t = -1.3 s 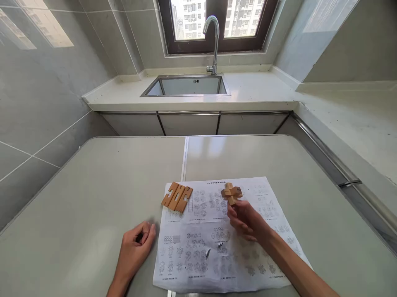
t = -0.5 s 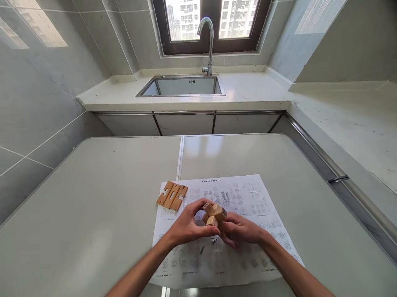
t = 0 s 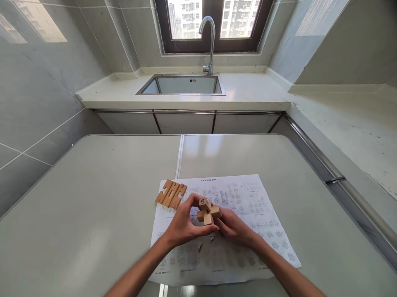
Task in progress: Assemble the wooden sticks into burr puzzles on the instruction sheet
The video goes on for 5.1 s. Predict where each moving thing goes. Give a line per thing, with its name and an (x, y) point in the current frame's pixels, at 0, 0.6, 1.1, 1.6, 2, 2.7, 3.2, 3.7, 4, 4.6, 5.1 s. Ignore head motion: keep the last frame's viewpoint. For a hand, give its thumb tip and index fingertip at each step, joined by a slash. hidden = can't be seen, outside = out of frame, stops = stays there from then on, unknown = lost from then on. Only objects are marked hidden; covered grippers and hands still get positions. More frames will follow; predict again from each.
light notched wooden stick: (208, 217) (198, 211) (199, 215) (203, 214) (200, 208) (199, 209) (199, 207) (193, 205) (190, 204) (182, 201) (182, 201)
light notched wooden stick: (205, 205) (198, 202) (198, 204) (202, 203) (205, 205) (209, 203) (204, 206) (197, 210) (193, 200) (189, 200) (189, 200)
light notched wooden stick: (213, 212) (212, 208) (212, 204) (212, 205) (210, 201) (215, 196) (210, 204) (202, 202) (199, 198) (195, 200) (195, 200)
left hand: (219, 227)/(208, 208) (208, 220)/(200, 201) (208, 224)/(200, 202) (213, 223)/(204, 202) (210, 219)/(199, 199) (207, 217)/(197, 201) (201, 217)/(200, 195) (195, 214)/(204, 200) (193, 210)/(202, 203) (169, 197)/(170, 191) (146, 195)/(135, 206)
right hand: (211, 218)/(210, 225) (210, 214)/(205, 206) (213, 206)/(209, 200) (214, 211)/(209, 203) (213, 211)/(210, 206) (221, 201)/(221, 199) (214, 217)/(210, 208) (209, 229)/(199, 210) (207, 233)/(195, 209) (214, 210)/(207, 207) (214, 207)/(209, 207)

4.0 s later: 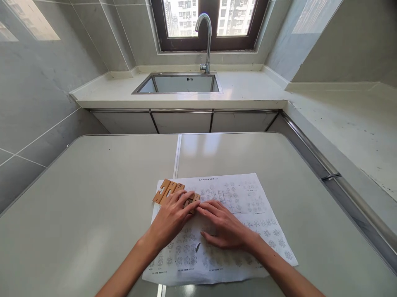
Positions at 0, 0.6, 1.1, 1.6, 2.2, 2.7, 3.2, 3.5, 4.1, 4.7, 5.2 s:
flat brown notched wooden slat: (178, 188) (178, 188) (178, 188) (178, 188) (178, 188) (178, 188) (178, 188) (178, 188) (178, 188) (179, 195) (178, 200)
left hand: (191, 210)/(200, 203) (166, 197)/(167, 191) (143, 196)/(132, 206) (145, 199)/(135, 208) (146, 199)/(137, 208) (146, 199)/(137, 208) (146, 199)/(137, 209) (146, 199)/(137, 209) (162, 196)/(158, 196) (177, 192)/(164, 197) (175, 193)/(167, 195)
right hand: (205, 233)/(193, 209) (212, 209)/(205, 206) stops

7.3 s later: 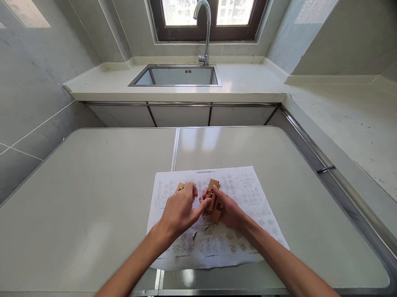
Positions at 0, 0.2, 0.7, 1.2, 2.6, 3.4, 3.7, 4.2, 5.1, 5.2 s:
flat brown notched wooden slat: (213, 198) (214, 199) (215, 199) (214, 203) (235, 207) (203, 212) (199, 217) (198, 239) (192, 260) (193, 263)
flat brown slotted wooden slat: (210, 203) (211, 202) (213, 201) (206, 194) (198, 197) (191, 205) (184, 214) (192, 238) (196, 260) (197, 266)
flat brown notched wooden slat: (216, 210) (216, 209) (217, 208) (216, 208) (219, 189) stops
left hand: (208, 198)/(196, 199) (213, 202)/(198, 200) (210, 199)/(202, 205) (214, 200)/(208, 208) (196, 203)/(203, 198) (195, 223)/(197, 201) (186, 234)/(188, 205) (187, 262)/(197, 231) (190, 276)/(200, 252) (191, 281)/(202, 256)
right hand: (213, 185)/(201, 197) (211, 188)/(202, 198) (218, 184)/(208, 188) (211, 188)/(203, 193) (243, 177)/(241, 190) (236, 203)/(223, 215) (220, 218)/(211, 211) (206, 252)/(203, 252) (194, 288)/(193, 278) (196, 293)/(193, 279)

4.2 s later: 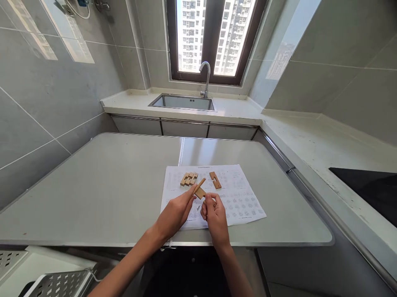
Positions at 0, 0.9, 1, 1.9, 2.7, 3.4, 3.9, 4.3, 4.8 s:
flat brown notched wooden slat: (201, 194) (197, 210) (198, 212) (198, 236) (180, 216) (182, 217) (175, 210) (175, 210) (175, 214)
flat brown slotted wooden slat: (198, 187) (199, 209) (200, 210) (190, 226) (181, 210) (183, 210) (179, 207) stops
flat brown notched wooden slat: (215, 180) (215, 180) (215, 180) (215, 180) (215, 178) (213, 179) (177, 221) (180, 219) (181, 220)
left hand: (195, 200)/(202, 183) (195, 218)/(202, 203) (196, 219)/(203, 204) (186, 224)/(193, 208) (177, 205)/(184, 204) (177, 206)/(185, 210) (173, 206)/(185, 204) (169, 205)/(184, 204) (172, 206)/(186, 205)
right hand: (207, 193)/(204, 201) (199, 216)/(196, 221) (200, 217)/(197, 222) (196, 231)/(205, 239) (216, 187)/(217, 182) (216, 186)/(213, 188) (183, 236)/(181, 237) stops

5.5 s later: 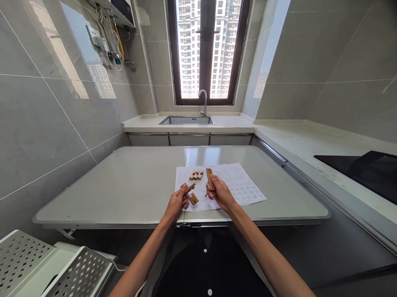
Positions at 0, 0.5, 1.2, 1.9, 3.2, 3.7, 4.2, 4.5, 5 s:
flat brown notched wooden slat: (192, 197) (188, 200) (184, 199) (184, 202) (188, 199) (191, 199) (197, 199) (221, 182) (238, 170)
flat brown slotted wooden slat: (189, 189) (186, 191) (181, 190) (181, 192) (185, 189) (187, 189) (191, 192) (219, 180) (236, 170)
flat brown notched wooden slat: (210, 179) (194, 186) (186, 188) (185, 190) (191, 190) (194, 189) (197, 192) (222, 181) (239, 169)
left hand: (188, 184)/(194, 188) (186, 185)/(189, 189) (181, 185)/(185, 188) (182, 184)/(184, 189) (180, 180)/(189, 184) (189, 181)/(192, 180) (192, 183)/(195, 182) (179, 189)/(179, 191) (184, 202)/(182, 198)
right hand: (211, 174)/(209, 180) (195, 182)/(193, 188) (191, 186)/(189, 189) (189, 189)/(190, 190) (190, 190)/(191, 191) (192, 191)/(193, 193) (200, 194)/(203, 200) (224, 179)/(227, 183) (238, 167)/(241, 165)

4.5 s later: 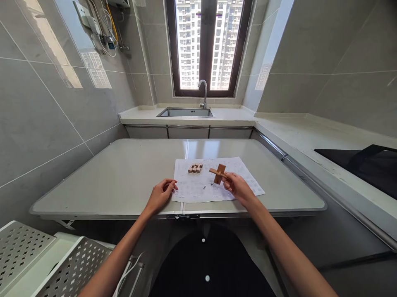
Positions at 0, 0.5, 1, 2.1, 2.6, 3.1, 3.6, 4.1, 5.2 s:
light notched wooden stick: (191, 168) (191, 168) (191, 168) (186, 187) (184, 184) (188, 188) (187, 189) (187, 188) (184, 185)
light notched wooden stick: (195, 168) (195, 168) (195, 168) (190, 187) (191, 189) (191, 189) (191, 189) (191, 189) (190, 183)
light notched wooden stick: (200, 168) (200, 168) (200, 168) (195, 186) (203, 176) (191, 183) (187, 186) (186, 183) (182, 180)
flat brown notched wooden slat: (220, 174) (236, 163) stops
flat brown slotted wooden slat: (218, 172) (235, 163) stops
flat brown notched wooden slat: (221, 173) (238, 162) stops
left hand: (177, 182)/(177, 183) (182, 195)/(180, 190) (179, 190)/(179, 191) (186, 193)/(182, 184) (191, 193)/(186, 180) (192, 193)/(188, 178) (192, 196)/(189, 181) (192, 195)/(188, 181) (190, 189)/(183, 176)
right hand: (222, 171)/(226, 176) (237, 160)/(240, 158) (209, 168)/(212, 160) (194, 196)/(191, 178) (203, 177)/(201, 171) (197, 186)/(193, 179) (192, 187)/(191, 183) stops

